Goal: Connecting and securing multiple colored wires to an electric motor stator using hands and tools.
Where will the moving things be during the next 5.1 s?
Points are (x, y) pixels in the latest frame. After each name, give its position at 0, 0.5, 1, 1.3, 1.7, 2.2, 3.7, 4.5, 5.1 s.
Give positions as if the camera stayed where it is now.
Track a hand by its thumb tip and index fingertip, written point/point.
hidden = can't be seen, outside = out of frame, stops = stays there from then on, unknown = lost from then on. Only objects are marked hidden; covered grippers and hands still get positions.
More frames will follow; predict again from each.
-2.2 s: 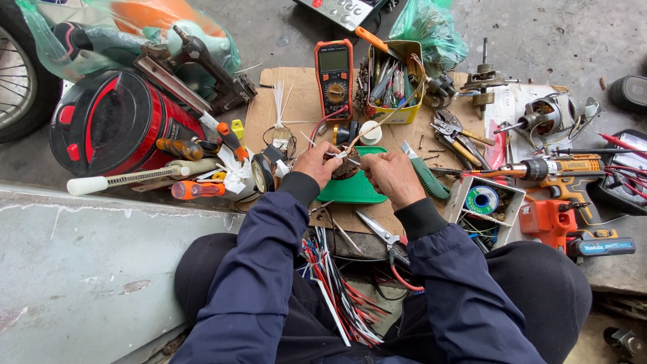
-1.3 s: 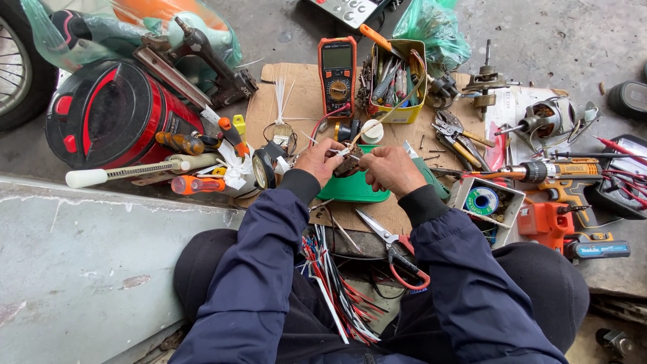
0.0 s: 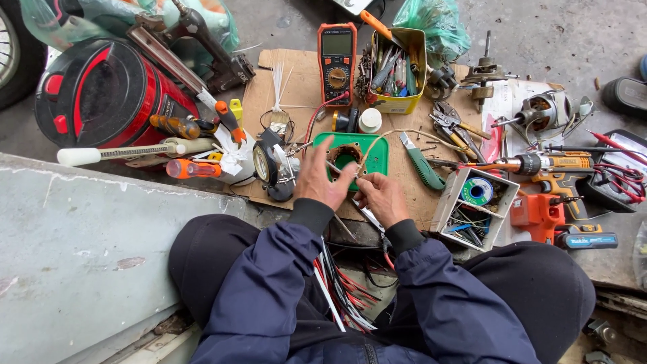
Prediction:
motor stator with wire leads and white zip ties: (345, 162) (347, 158) (346, 161) (347, 163) (346, 163) (346, 164) (358, 167) (363, 166) (356, 173)
left hand: (353, 162)/(332, 136) (342, 162)/(342, 161) (344, 168)/(343, 168) (345, 169)/(345, 169) (347, 170)/(347, 169) (347, 169)/(342, 169) (350, 169)/(352, 173) (354, 164)/(356, 172) (348, 182)/(349, 184)
right hand: (357, 182)/(356, 184) (361, 182)/(360, 184) (360, 180)/(358, 182) (359, 181)/(358, 182) (359, 181)/(358, 183) (359, 181)/(358, 183) (375, 171)/(386, 163) (369, 165)/(373, 166) (363, 166)/(371, 166)

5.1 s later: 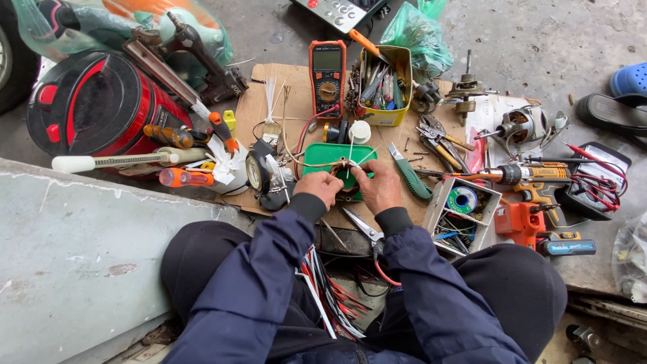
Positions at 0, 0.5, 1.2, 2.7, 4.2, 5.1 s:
motor stator with wire leads and white zip ties: (346, 178) (344, 176) (347, 175) (348, 167) (342, 165) (341, 170)
left hand: (337, 187)/(339, 189) (350, 176)/(337, 174) (350, 175)/(341, 179) (333, 149)/(331, 150) (337, 151)/(338, 145) (338, 151)/(339, 147)
right hand: (353, 171)/(360, 172) (357, 169)/(356, 175) (353, 165)/(361, 175) (358, 181)/(360, 180) (350, 152)/(348, 148) (343, 154)/(344, 158)

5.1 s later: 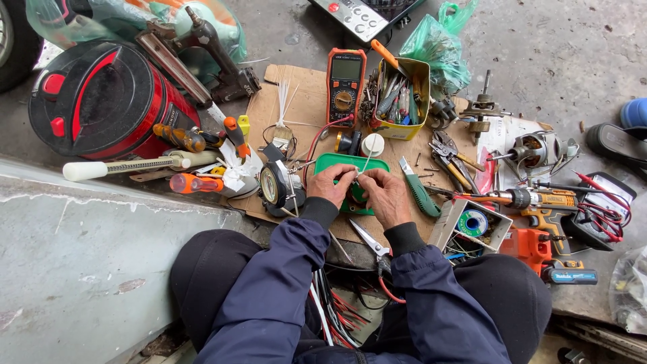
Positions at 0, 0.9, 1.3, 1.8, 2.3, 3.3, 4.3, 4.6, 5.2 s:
left hand: (354, 172)/(356, 168) (355, 173)/(357, 169) (354, 171)/(355, 168) (355, 171)/(355, 168) (355, 171)/(356, 169) (353, 168)/(349, 171) (350, 158)/(344, 162) (356, 187)/(351, 174) (354, 180)/(350, 177)

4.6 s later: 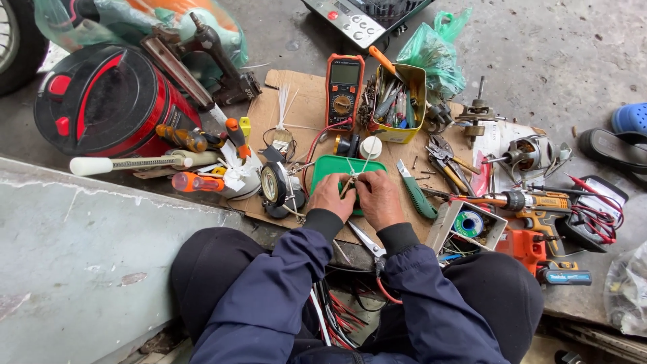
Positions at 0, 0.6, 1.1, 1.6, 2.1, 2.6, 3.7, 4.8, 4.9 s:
motor stator with wire leads and white zip ties: (350, 189) (350, 189) (351, 188) (353, 188) (352, 185) (353, 186) (353, 188) (360, 197) (360, 197)
right hand: (358, 183)/(358, 181) (357, 181)/(360, 181) (358, 187)/(359, 183) (359, 181)/(359, 181) (360, 180)/(360, 182) (357, 186)/(360, 180) (359, 186)/(361, 185) (377, 191)/(375, 184) (377, 192)/(375, 185)

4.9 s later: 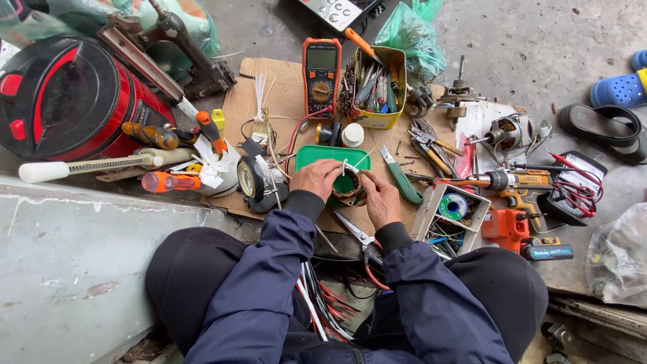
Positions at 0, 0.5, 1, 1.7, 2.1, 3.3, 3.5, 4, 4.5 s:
motor stator with wire leads and white zip ties: (347, 185) (346, 185) (340, 184) (324, 186) (326, 179) stops
left hand: (340, 168)/(343, 164) (340, 168)/(342, 164) (348, 173)/(353, 166) (337, 207)/(329, 184) (326, 195)/(325, 189) (328, 192)/(330, 182) (330, 192)/(331, 186) (330, 197)/(329, 177) (339, 201)/(337, 202)
right hand: (363, 179)/(361, 172) (364, 180)/(362, 173) (354, 206)/(358, 201) (345, 202)/(351, 186) (339, 206)/(343, 201) (338, 213)/(336, 214) (339, 208)/(339, 209) (339, 204)/(336, 207) (334, 207)/(335, 221)

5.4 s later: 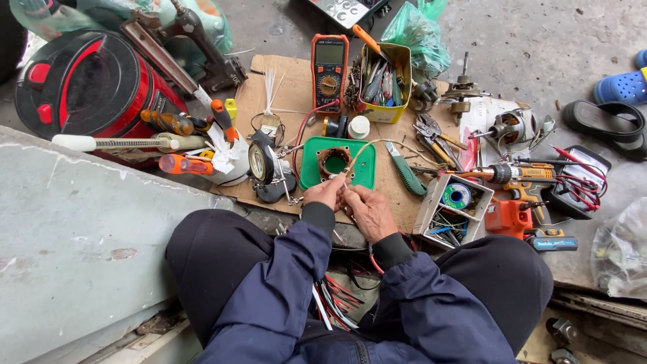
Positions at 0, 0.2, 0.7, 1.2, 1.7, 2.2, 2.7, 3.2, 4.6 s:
left hand: (350, 177)/(345, 183) (325, 184)/(323, 171) (343, 179)/(338, 170) (346, 183)/(338, 163) (340, 179)/(338, 176) (340, 180)/(338, 176) (342, 178)/(341, 174) (342, 177)/(341, 174) (338, 175)/(339, 171)
right hand: (345, 192)/(343, 205) (371, 167)/(361, 180) (342, 160)/(341, 158) (343, 159)/(346, 162) (346, 179)/(347, 181) (341, 172)/(342, 174) (345, 173)/(346, 173) (352, 188)/(353, 188) (370, 170)/(367, 166)

